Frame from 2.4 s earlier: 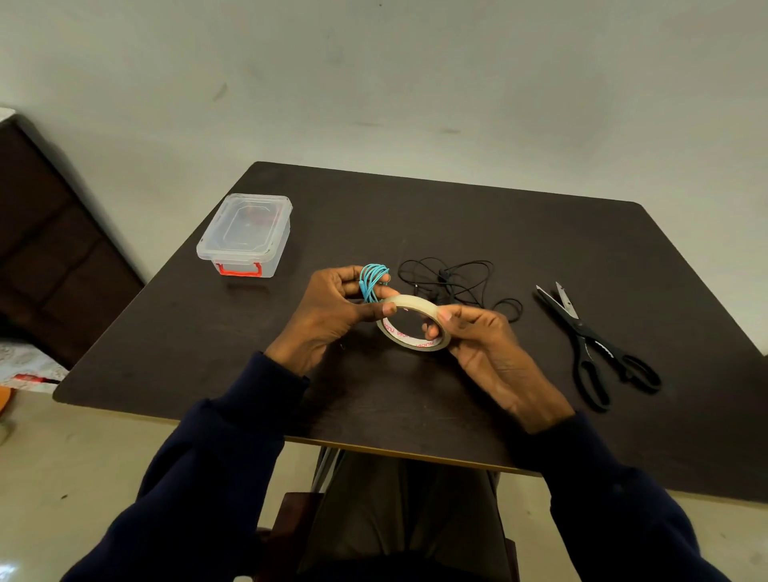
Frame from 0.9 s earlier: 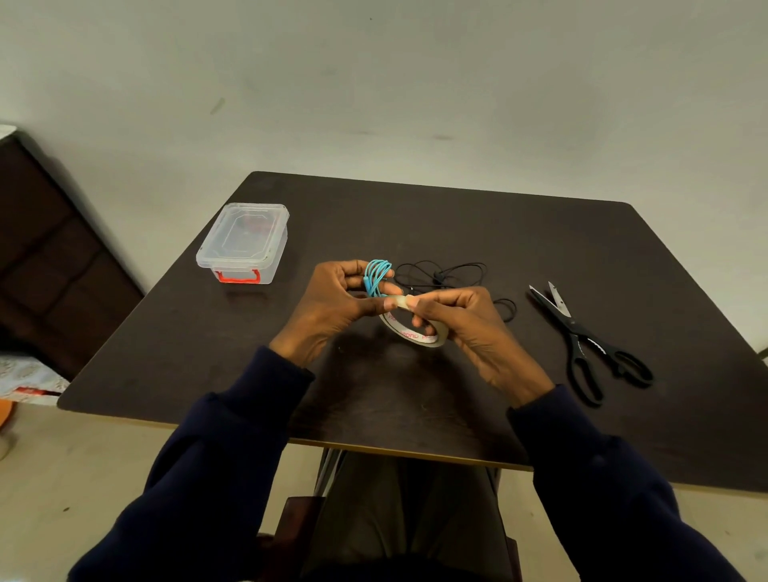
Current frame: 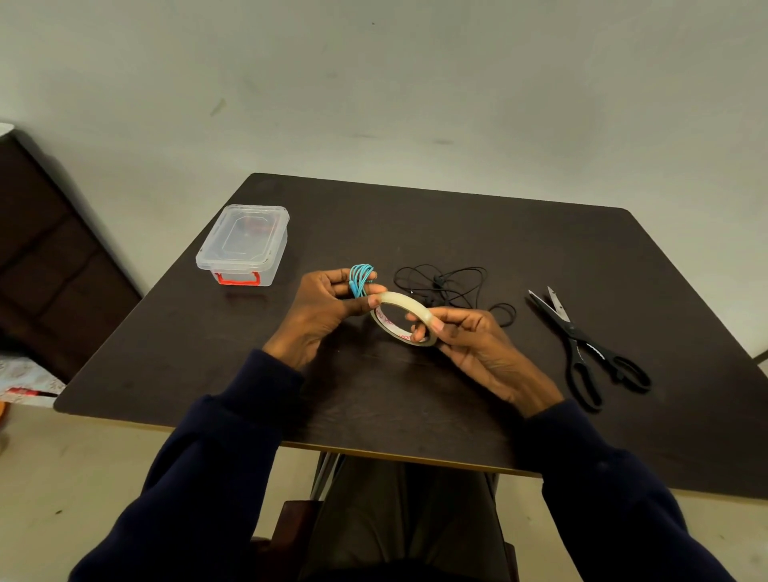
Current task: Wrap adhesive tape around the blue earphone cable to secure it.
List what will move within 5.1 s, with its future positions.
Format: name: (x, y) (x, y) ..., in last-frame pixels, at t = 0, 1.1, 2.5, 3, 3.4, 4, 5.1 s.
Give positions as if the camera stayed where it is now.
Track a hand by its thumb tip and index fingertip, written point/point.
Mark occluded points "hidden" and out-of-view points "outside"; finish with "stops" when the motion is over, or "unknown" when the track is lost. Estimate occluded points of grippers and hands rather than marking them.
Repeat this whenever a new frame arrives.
left hand: (376, 300)/(373, 276) (384, 304)/(381, 275) (390, 310)/(384, 277) (380, 303)/(376, 276) (361, 302)/(360, 278) (374, 303)/(369, 272) (368, 305)/(366, 277)
right hand: (438, 329)/(417, 314) (421, 313)/(403, 316) (398, 305)/(391, 312) (415, 313)/(397, 309) (418, 323)/(397, 311) (403, 307)/(391, 310) (407, 318)/(393, 308)

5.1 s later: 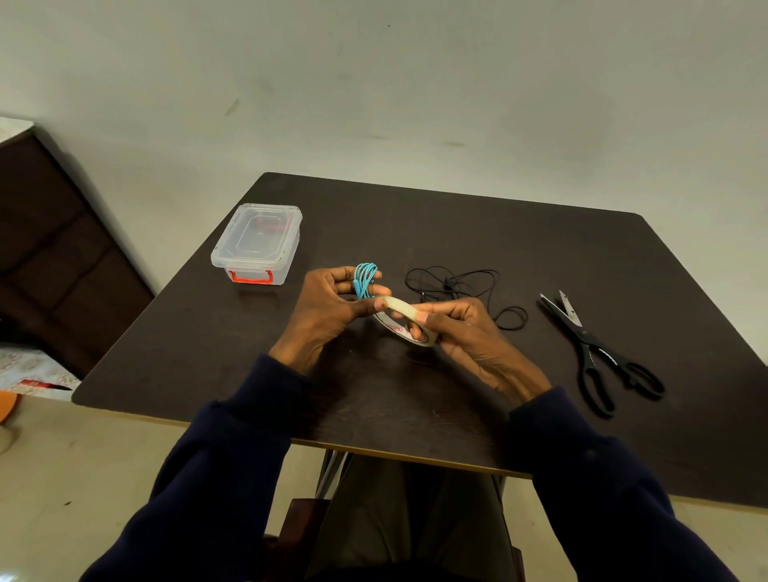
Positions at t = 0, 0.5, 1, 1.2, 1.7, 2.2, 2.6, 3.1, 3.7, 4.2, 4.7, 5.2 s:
right hand: (420, 319)/(406, 309) (418, 316)/(404, 312) (416, 307)/(401, 311) (421, 314)/(402, 314) (422, 319)/(403, 315) (413, 302)/(401, 321) (418, 318)/(400, 321) (417, 311)/(403, 314) (428, 323)/(409, 318) (431, 329)/(410, 317) (413, 310)/(400, 318) (420, 315)/(402, 315)

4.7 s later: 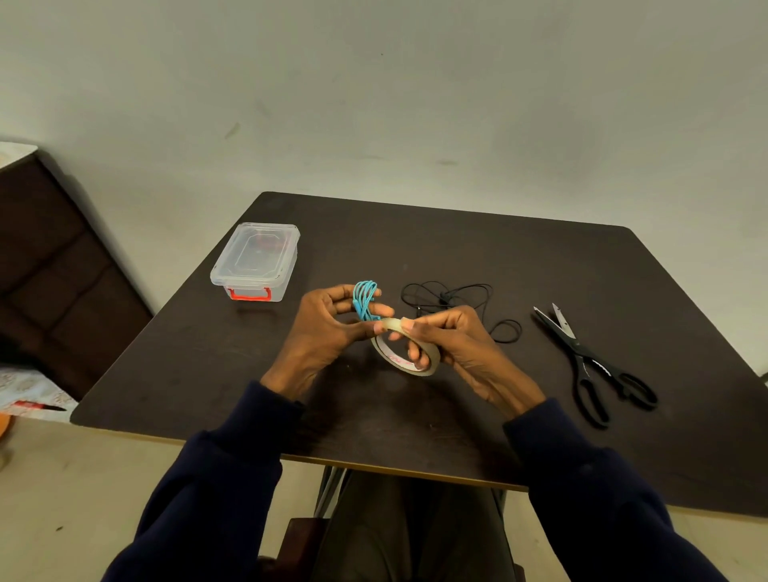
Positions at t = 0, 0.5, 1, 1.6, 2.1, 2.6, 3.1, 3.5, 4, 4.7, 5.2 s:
left hand: (385, 328)/(376, 293) (391, 327)/(385, 296) (385, 324)/(381, 295) (371, 320)/(367, 294) (389, 327)/(383, 291) (387, 323)/(382, 293) (378, 321)/(374, 294) (380, 323)/(375, 293) (373, 325)/(371, 296) (379, 326)/(372, 292) (372, 326)/(368, 296)
right hand: (408, 325)/(396, 333) (415, 330)/(398, 330) (423, 340)/(402, 329) (418, 339)/(399, 341) (399, 321)/(389, 334) (415, 330)/(395, 329) (412, 331)/(395, 330) (412, 330)/(396, 337) (417, 345)/(398, 335) (404, 328)/(388, 337) (405, 343)/(385, 331)

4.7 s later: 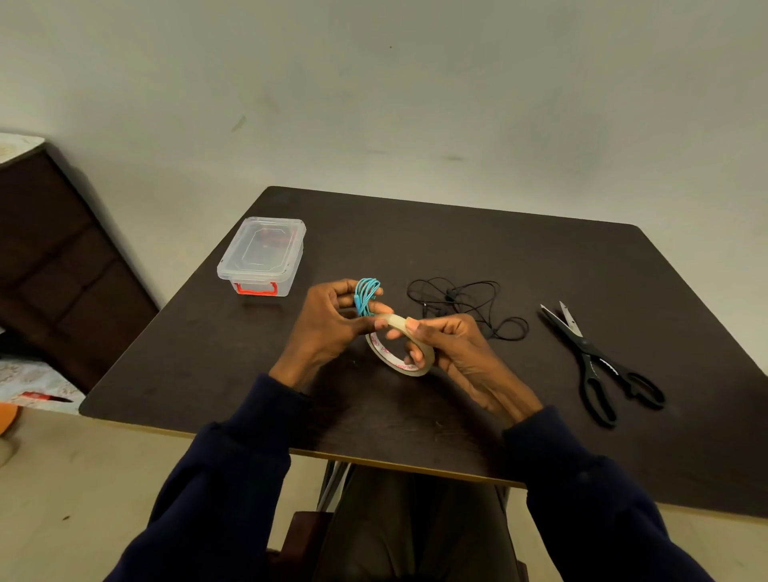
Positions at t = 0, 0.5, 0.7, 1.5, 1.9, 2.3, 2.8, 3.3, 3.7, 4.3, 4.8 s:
coiled blue earphone cable: (366, 295) (361, 295) (353, 297) (369, 298) (369, 297) (362, 295) (373, 297) (367, 297) (367, 298) (355, 297) (344, 296)
left hand: (386, 322)/(379, 288) (379, 322)/(375, 292) (374, 320)/(370, 291) (388, 329)/(384, 295) (384, 324)/(382, 295) (378, 319)/(376, 294) (393, 330)/(386, 292) (389, 328)/(381, 291) (388, 328)/(380, 292) (378, 322)/(369, 288) (368, 319)/(358, 289)
right hand: (411, 324)/(395, 333) (412, 339)/(392, 327) (415, 343)/(397, 329) (411, 330)/(394, 329) (413, 340)/(392, 329) (418, 343)/(396, 335) (405, 327)/(389, 335) (408, 329)/(392, 334) (410, 331)/(395, 335) (416, 345)/(396, 330) (407, 339)/(386, 335)

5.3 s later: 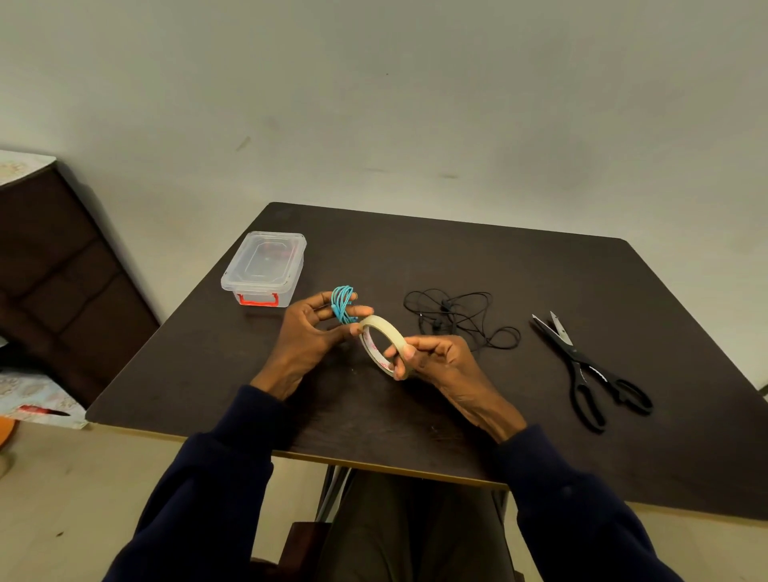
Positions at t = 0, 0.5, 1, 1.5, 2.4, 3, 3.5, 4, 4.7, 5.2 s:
coiled blue earphone cable: (342, 302) (359, 302) (359, 302) (350, 302) (343, 304) (340, 305) (368, 310) stops
roll of adhesive tape: (384, 347) (396, 354) (396, 356) (392, 352) (388, 351) (385, 351) (402, 363) stops
left hand: (359, 329)/(353, 297) (379, 332)/(372, 296) (376, 331)/(370, 297) (369, 327)/(363, 296) (362, 329)/(356, 299) (359, 331)/(351, 298) (386, 346)/(379, 303) stops
right hand: (403, 348)/(387, 349) (393, 328)/(379, 342) (407, 344)/(387, 335) (410, 343)/(391, 349) (403, 338)/(386, 351) (398, 358)/(384, 357) (418, 350)/(399, 350) (412, 351)/(396, 353) (415, 356)/(395, 354) (407, 349)/(396, 354)

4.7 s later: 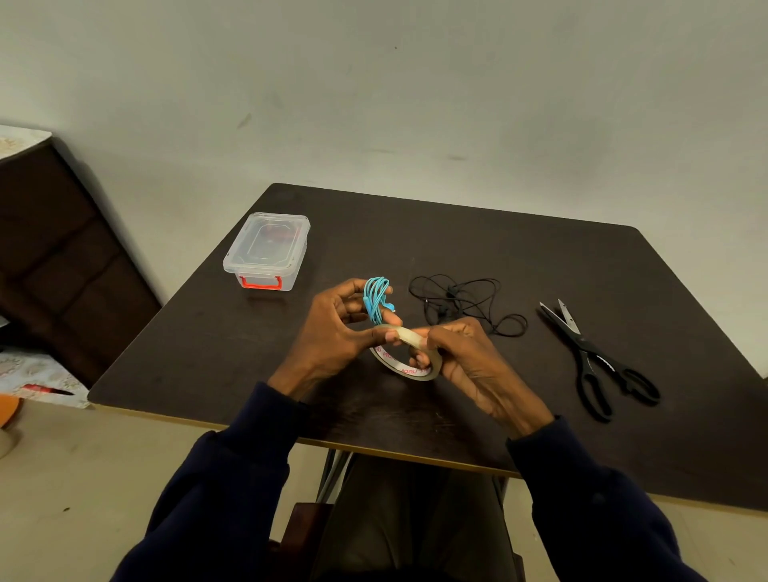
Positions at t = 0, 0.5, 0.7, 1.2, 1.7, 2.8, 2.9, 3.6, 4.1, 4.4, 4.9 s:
coiled blue earphone cable: (376, 298) (377, 297) (378, 299) (378, 296) (377, 297) (377, 297) (373, 296) (386, 307) (383, 307) (391, 302) (391, 300)
roll of adhesive tape: (406, 353) (407, 352) (407, 353) (407, 355) (408, 356) (409, 354) (410, 354) (435, 337) (428, 342) (428, 347) (422, 352)
left hand: (397, 336)/(387, 290) (397, 334)/(388, 290) (399, 335)/(389, 290) (397, 332)/(387, 288) (399, 333)/(387, 287) (400, 329)/(386, 286) (396, 327)/(379, 288) (425, 347)/(400, 302) (406, 340)/(392, 300) (417, 338)/(402, 293) (413, 338)/(395, 288)
right hand: (422, 342)/(401, 340) (413, 335)/(403, 341) (409, 330)/(399, 342) (419, 341)/(401, 343) (420, 343)/(403, 347) (415, 330)/(401, 344) (421, 325)/(406, 342) (435, 327)/(434, 327) (468, 321)/(462, 350) (429, 318)/(423, 345) (439, 342)/(422, 346)

